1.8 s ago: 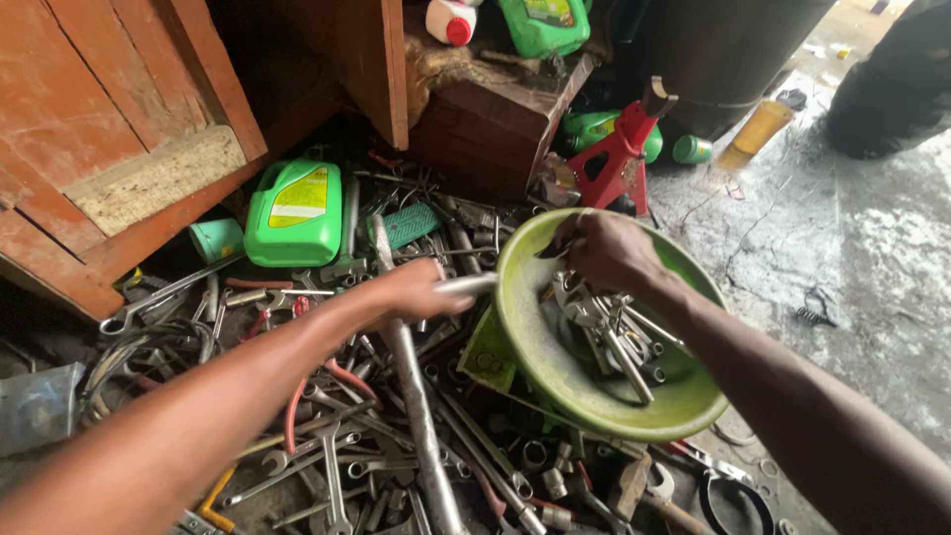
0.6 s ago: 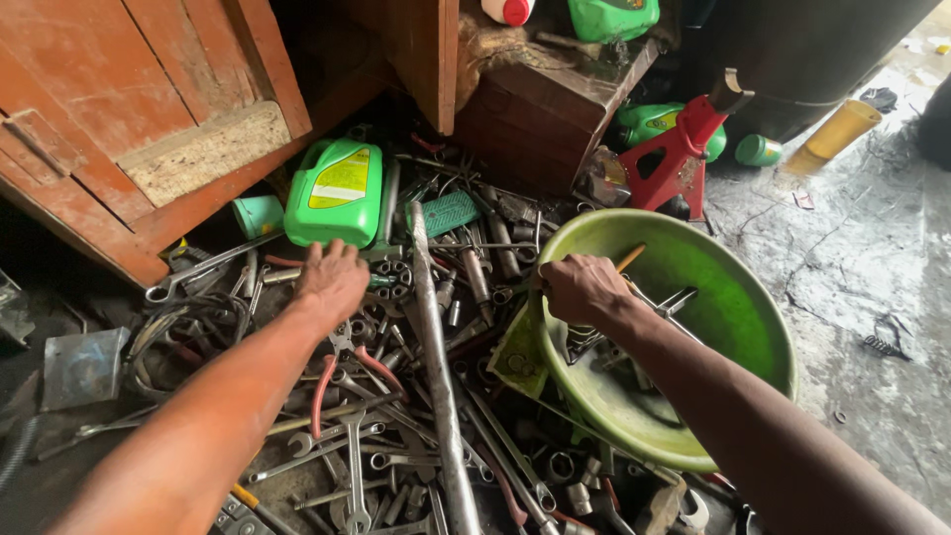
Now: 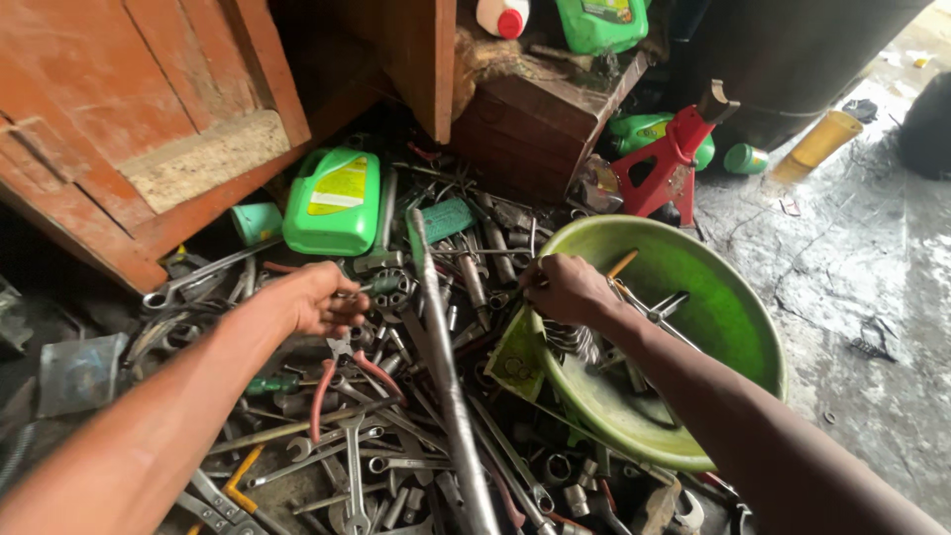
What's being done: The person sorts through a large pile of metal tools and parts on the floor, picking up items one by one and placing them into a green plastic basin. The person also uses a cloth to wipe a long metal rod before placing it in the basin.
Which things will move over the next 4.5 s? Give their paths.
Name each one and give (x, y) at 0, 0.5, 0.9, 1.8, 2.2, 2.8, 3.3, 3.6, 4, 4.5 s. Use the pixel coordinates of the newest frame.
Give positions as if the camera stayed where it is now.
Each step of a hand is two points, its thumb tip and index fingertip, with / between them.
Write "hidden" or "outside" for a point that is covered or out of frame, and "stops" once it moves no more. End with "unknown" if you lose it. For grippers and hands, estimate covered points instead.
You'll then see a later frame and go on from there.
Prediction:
dark striped cloth: (571, 336) (480, 304) (508, 323) (510, 336) (512, 348) (500, 358) (511, 371) (500, 375) (541, 368) (470, 362)
green-handled screwdriver: (361, 290) (478, 216) (476, 245) (439, 251) (430, 259) (446, 252) (449, 263) (433, 253) (395, 251) (424, 241)
left hand: (360, 287)/(366, 301) (470, 296)/(477, 315) (471, 248)/(464, 273) (454, 250)/(455, 251) (445, 258)/(453, 258) (459, 265)/(464, 264) (471, 293)/(474, 289) (445, 253)/(448, 257) (394, 236)/(404, 246) (420, 243)/(426, 237)
right hand: (532, 292)/(525, 284) (471, 249)/(470, 230) (488, 269)/(497, 231) (487, 302)/(495, 245) (493, 318)/(490, 259) (488, 312)/(485, 266) (484, 315)/(487, 270) (481, 305)/(480, 268) (524, 301)/(524, 283) (474, 319)/(472, 269)

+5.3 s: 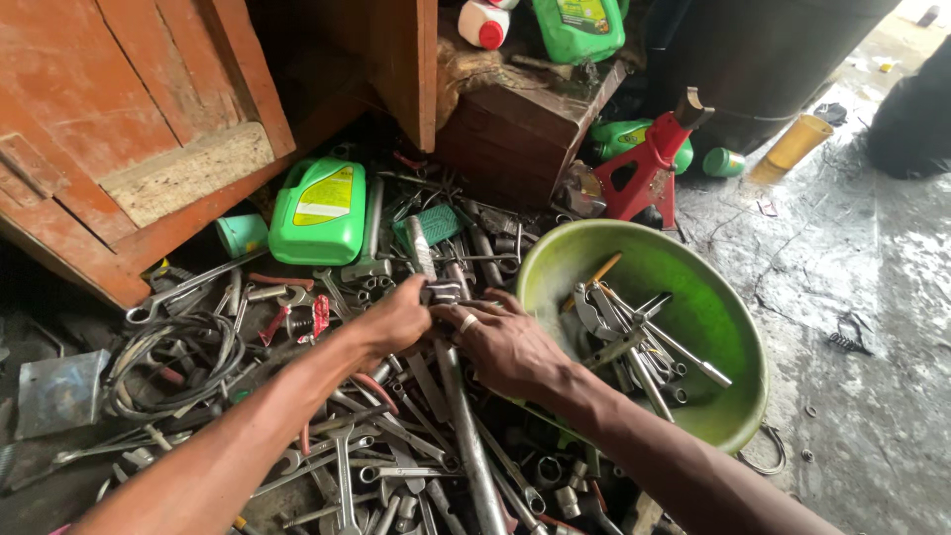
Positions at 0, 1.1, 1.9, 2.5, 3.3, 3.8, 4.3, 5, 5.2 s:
dark striped cloth: (444, 302) (459, 352) (546, 272) (453, 345) (483, 323) (482, 350) (484, 349) (507, 306) (457, 337)
green-handled screwdriver: hidden hidden (452, 339) (437, 338) (453, 302) (451, 298) (439, 296) (441, 333) (471, 354)
left hand: (441, 318)/(446, 306) (427, 338)/(451, 289) (408, 339)/(434, 302) (423, 330)/(444, 295) (456, 287)/(443, 319) (435, 279)/(449, 285) (413, 279)/(413, 270) (401, 271)/(415, 277) (437, 270)/(452, 287)
right hand: (466, 328)/(440, 307) (452, 356)/(475, 344) (541, 263)/(532, 264) (438, 343)/(471, 346) (495, 272)/(511, 327) (456, 326)/(456, 300) (454, 334)/(474, 321) (502, 291)/(489, 295) (464, 297)/(458, 308)

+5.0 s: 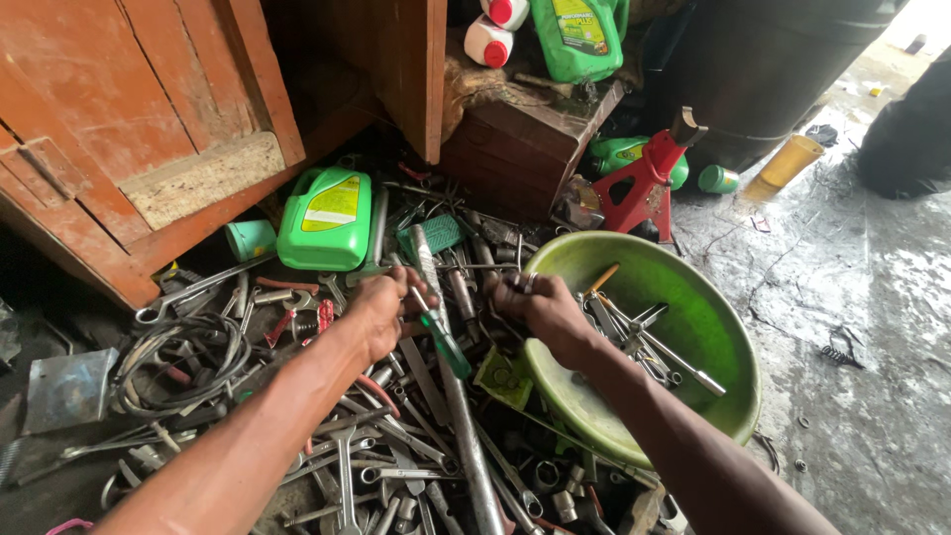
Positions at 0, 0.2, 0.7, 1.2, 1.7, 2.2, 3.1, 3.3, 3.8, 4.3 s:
dark striped cloth: (505, 309) (456, 338) (475, 322) (480, 336) (487, 337) (484, 322) (562, 303) (541, 301) (542, 304) (483, 272)
green-handled screwdriver: (440, 336) (469, 356) (483, 373) (490, 371) (472, 316) (469, 331) (593, 381) stops
flat wrench with round multi-socket head: (419, 369) (419, 369) (419, 369) (419, 369) (419, 369) (419, 369) (405, 335) (407, 326) (409, 328) (393, 289)
left hand: (402, 274)/(416, 280) (438, 274)/(453, 290) (447, 304)/(452, 300) (461, 274)/(474, 292) (458, 290)/(460, 281) (436, 266)/(451, 274) (384, 319)/(363, 305) (400, 313)/(365, 286) (397, 313)/(367, 307) (383, 270)/(331, 237)
right hand: (500, 294)/(488, 298) (464, 300)/(458, 310) (461, 332)/(453, 322) (468, 329)/(473, 300) (478, 334)/(478, 331) (474, 321)/(485, 327) (569, 312)/(571, 305) (551, 309)/(546, 301) (536, 313)/(544, 305) (486, 236)/(483, 269)

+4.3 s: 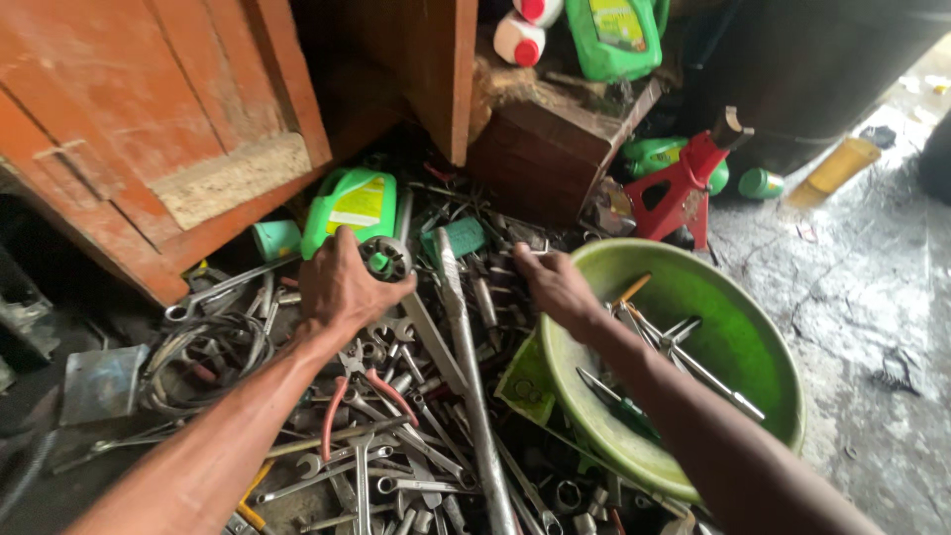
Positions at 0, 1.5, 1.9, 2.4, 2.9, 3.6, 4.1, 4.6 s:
dark striped cloth: (513, 282) (459, 311) (486, 375) (503, 347) (474, 342) (481, 376) (544, 313) (468, 397)
flat wrench with round multi-socket head: (415, 309) (461, 288) (448, 301) (486, 277) (451, 287) (413, 275) (399, 288) (409, 300)
left hand: (408, 278)/(357, 242) (451, 253)/(407, 243) (433, 260)/(384, 264) (486, 333)/(490, 341) (457, 262)/(484, 290) (428, 259)/(431, 268) (405, 263)/(412, 281) (446, 282)/(436, 279)
right hand: (517, 245)/(513, 279) (459, 293)/(470, 323) (487, 349)/(486, 364) (508, 311)/(517, 331) (476, 318)/(480, 327) (477, 368)/(496, 355) (568, 305)/(569, 280) (459, 412)/(446, 395)

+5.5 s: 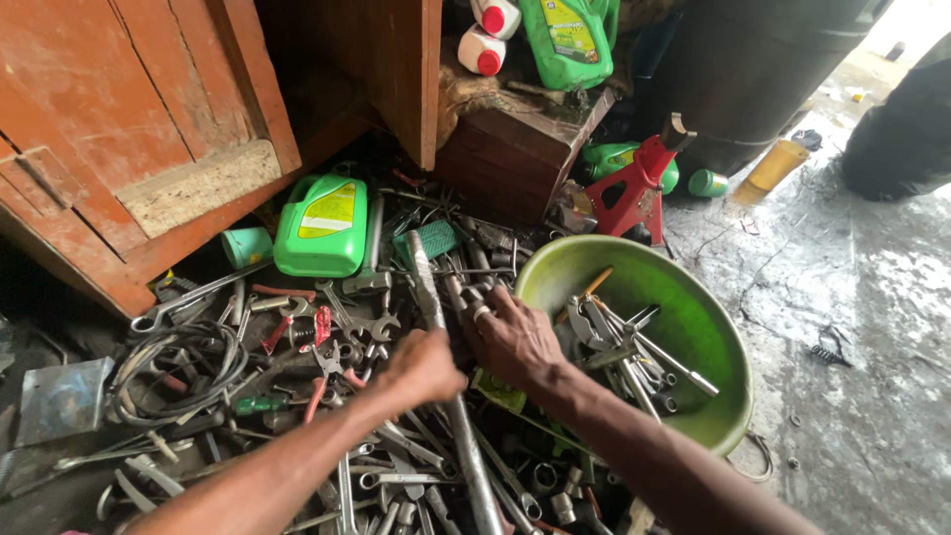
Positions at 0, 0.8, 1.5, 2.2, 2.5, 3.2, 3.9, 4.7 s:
dark striped cloth: (478, 320) (461, 338) (555, 266) (490, 334) (493, 326) (508, 280) (513, 308) (512, 322)
flat wrench with round multi-socket head: (443, 345) (433, 347) (426, 331) (432, 357) (443, 351) (437, 338) (448, 349) (431, 351)
left hand: (445, 384)/(438, 367) (424, 361)/(415, 367) (440, 354)/(411, 353) (434, 377)/(412, 381) (448, 369)/(428, 378) (434, 357)/(424, 362) (449, 370)/(434, 376) (419, 361)/(418, 363)
right hand: (477, 325)/(476, 308) (462, 340)/(478, 312) (560, 277)/(561, 259) (507, 354)/(500, 346) (487, 346)/(484, 335) (520, 287)/(508, 270) (517, 280)/(513, 296) (501, 269)/(495, 308)

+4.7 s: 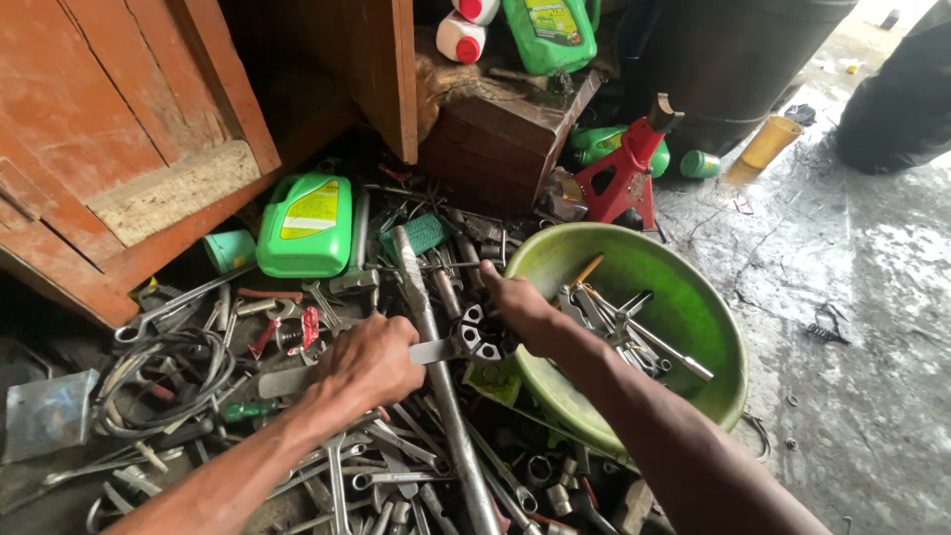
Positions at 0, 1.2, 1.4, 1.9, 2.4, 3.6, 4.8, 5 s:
dark striped cloth: (501, 320) (473, 305) (500, 308) (526, 304) (605, 322) (557, 323) (491, 321) (493, 325)
flat wrench with round multi-socket head: (416, 355) (397, 383) (388, 366) (429, 320) (622, 343) (607, 362) hidden hidden
steel socket extension: hidden hidden hidden hidden hidden (387, 367) (451, 317) (452, 319)
left hand: (406, 365)/(406, 367) (448, 383)/(430, 378) (430, 363)/(407, 357) (474, 308)/(464, 312) (424, 334)/(425, 331) (366, 377)/(351, 382) (431, 332)/(417, 328) (428, 336)/(413, 333)
right hand: (487, 265)/(484, 305) (460, 308)/(457, 246) (501, 332)/(434, 301) (510, 286)/(513, 292) (591, 311)/(611, 318) (544, 293)/(552, 297) (482, 324)/(474, 310) (482, 334)/(491, 320)

